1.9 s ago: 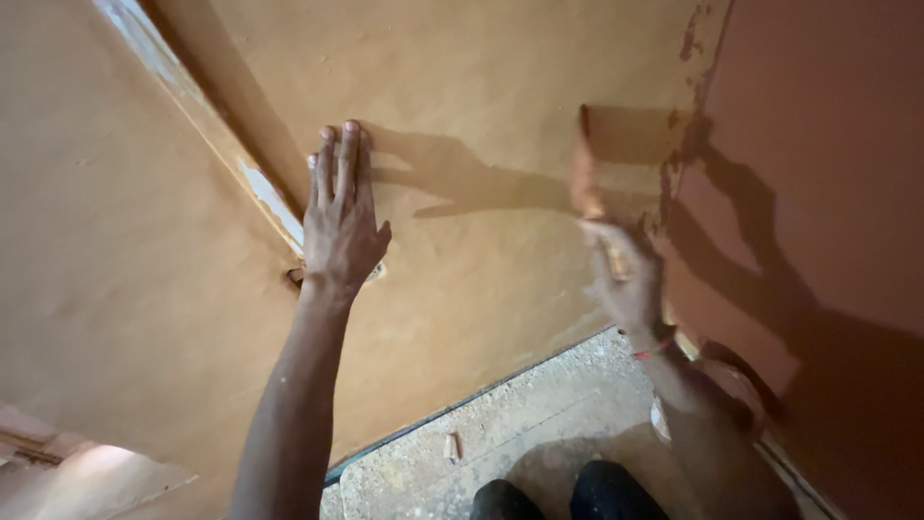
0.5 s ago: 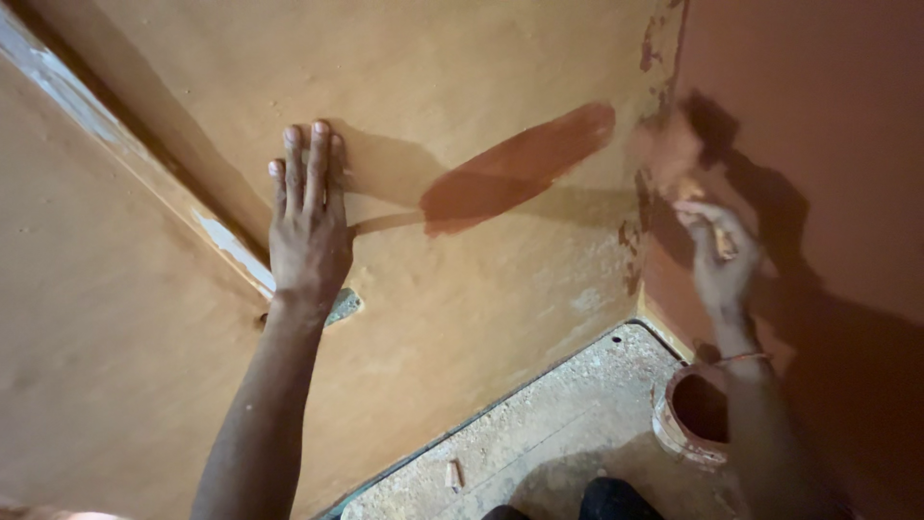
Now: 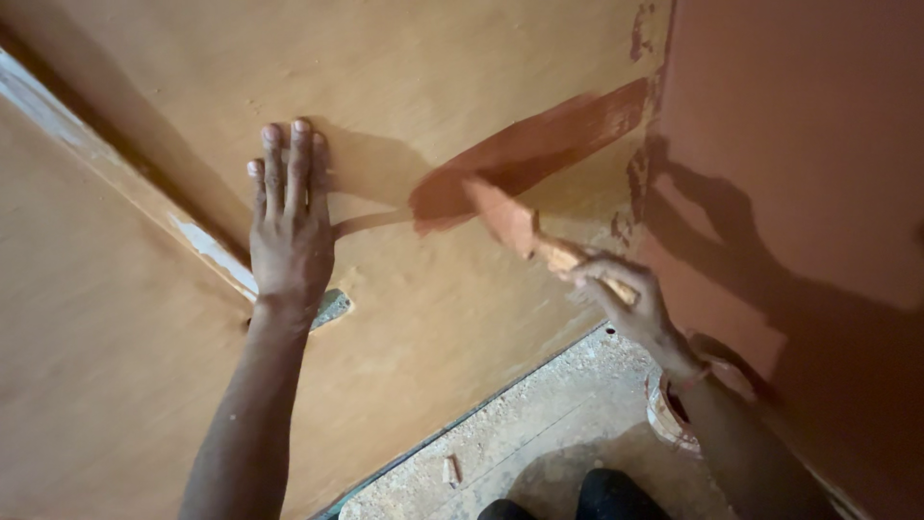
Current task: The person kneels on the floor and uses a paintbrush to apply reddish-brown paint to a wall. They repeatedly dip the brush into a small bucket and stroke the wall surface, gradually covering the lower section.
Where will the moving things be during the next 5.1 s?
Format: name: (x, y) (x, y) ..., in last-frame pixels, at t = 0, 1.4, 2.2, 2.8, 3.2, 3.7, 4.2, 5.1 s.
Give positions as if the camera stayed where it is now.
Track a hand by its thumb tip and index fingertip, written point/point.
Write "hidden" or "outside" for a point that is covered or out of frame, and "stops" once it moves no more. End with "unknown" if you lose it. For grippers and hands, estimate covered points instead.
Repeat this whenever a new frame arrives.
wide paintbrush with wooden handle: (537, 241) (653, 214) (692, 258) (712, 385) (732, 395) (847, 431) (766, 295) (563, 141)
left hand: (323, 215)/(313, 135) (305, 203)/(316, 131) (326, 204)/(326, 132) (641, 423)/(621, 352) (652, 437)/(628, 370) (645, 441)/(626, 378) (557, 352)/(544, 286) (372, 159)/(372, 94)
right hand: (588, 273)/(579, 270) (642, 257)/(637, 242) (734, 287)/(725, 278) (719, 383)/(715, 380) (746, 411)/(733, 400) (878, 441)/(865, 435) (829, 355)/(816, 337) (593, 181)/(583, 167)

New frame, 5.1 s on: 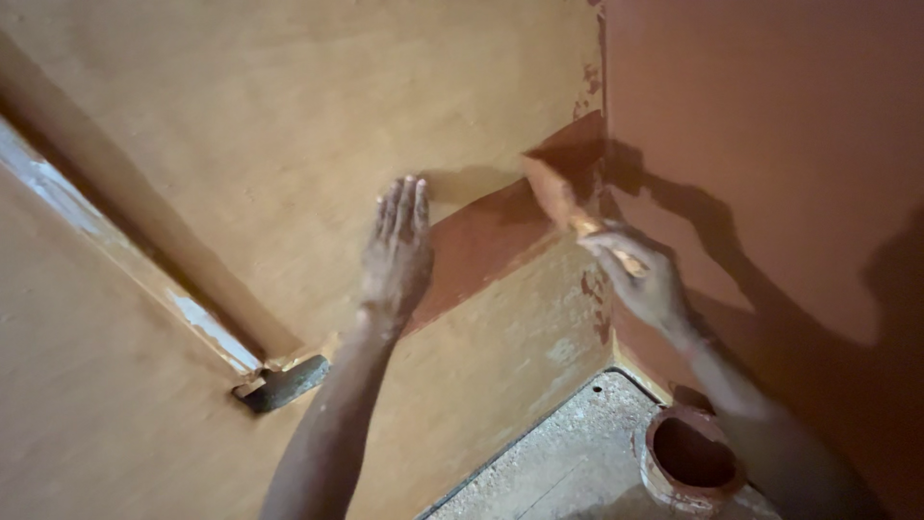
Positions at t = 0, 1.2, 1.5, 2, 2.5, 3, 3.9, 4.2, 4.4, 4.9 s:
wide paintbrush with wooden handle: (575, 215) (595, 247) (633, 223) (637, 197) (648, 163) (658, 224) (704, 407) (708, 435) (728, 441) (826, 476)
left hand: (411, 236)/(414, 183) (388, 265)/(384, 187) (395, 270)/(393, 195) (384, 245)/(395, 178) (384, 240)/(397, 176) (385, 236)/(397, 177) (370, 248)/(392, 181) (378, 249)/(401, 184) (380, 248)/(410, 180) (386, 236)/(410, 170)
right hand: (603, 246)/(593, 235) (621, 274)/(620, 271) (636, 256)/(632, 246) (630, 224)/(627, 212) (657, 205)/(654, 191) (661, 259)/(657, 248) (711, 402)/(715, 402) (707, 438)/(713, 439) (735, 458)/(739, 453) (851, 486)/(846, 481)

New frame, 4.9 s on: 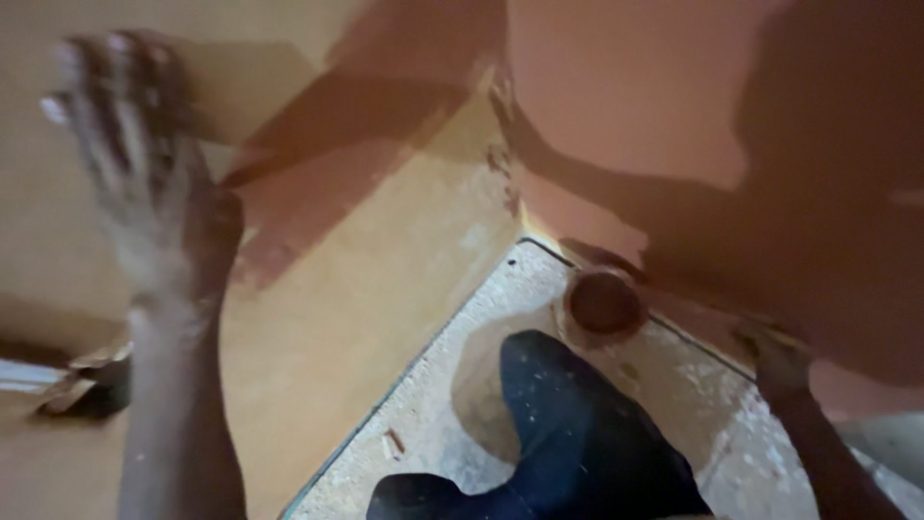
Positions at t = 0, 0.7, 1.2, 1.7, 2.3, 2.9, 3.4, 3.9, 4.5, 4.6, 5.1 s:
wide paintbrush with wooden handle: (722, 318) (450, 183) (307, 176) (220, 308) (345, 216) (305, 273) (295, 280) (441, 44) (375, 42) (441, 2) (367, 49)
left hand: (173, 177)/(159, 65) (92, 234)/(20, 102) outside outside outside outside (2, 306)/outside (73, 247)/outside (57, 248)/outside (49, 246)/outside (148, 129)/outside
right hand: (742, 322)/(738, 318) (534, 199)/(515, 179) (362, 190)/(353, 173) (259, 325)/(256, 321) (357, 264)/(345, 257) (336, 293)/(325, 289) (334, 290)/(324, 291) (444, 86)/(436, 79) (406, 80)/(399, 80) (453, 44)/(448, 44) (425, 76)/(423, 74)

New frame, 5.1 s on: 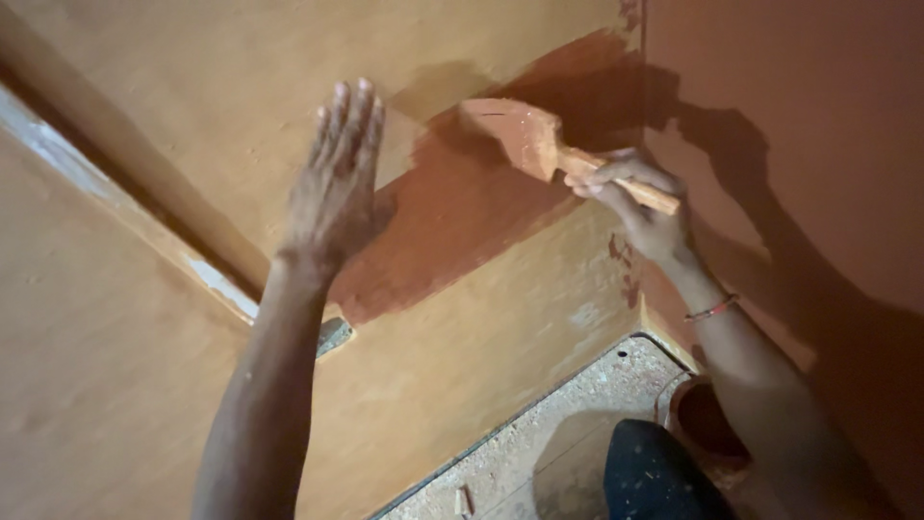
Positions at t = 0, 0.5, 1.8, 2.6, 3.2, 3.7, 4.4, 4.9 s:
wide paintbrush with wooden handle: (557, 156) (714, 48) (741, 286) (752, 423) (866, 468) (750, 301) (629, 245) (623, 227)
left hand: (389, 190)/(368, 99) (407, 187)/(369, 85) (431, 206)/(411, 129) (656, 403)/(636, 360) (662, 401)/(637, 362) (596, 330)/(572, 287) (478, 267)/(484, 222) (458, 269)/(461, 223)
right hand: (600, 182)/(598, 180) (713, 88)/(708, 88) (769, 302)/(756, 288) (765, 442)/(754, 428) (883, 479)/(873, 466) (805, 355)/(794, 337) (653, 287)/(648, 274) (651, 266)/(643, 260)

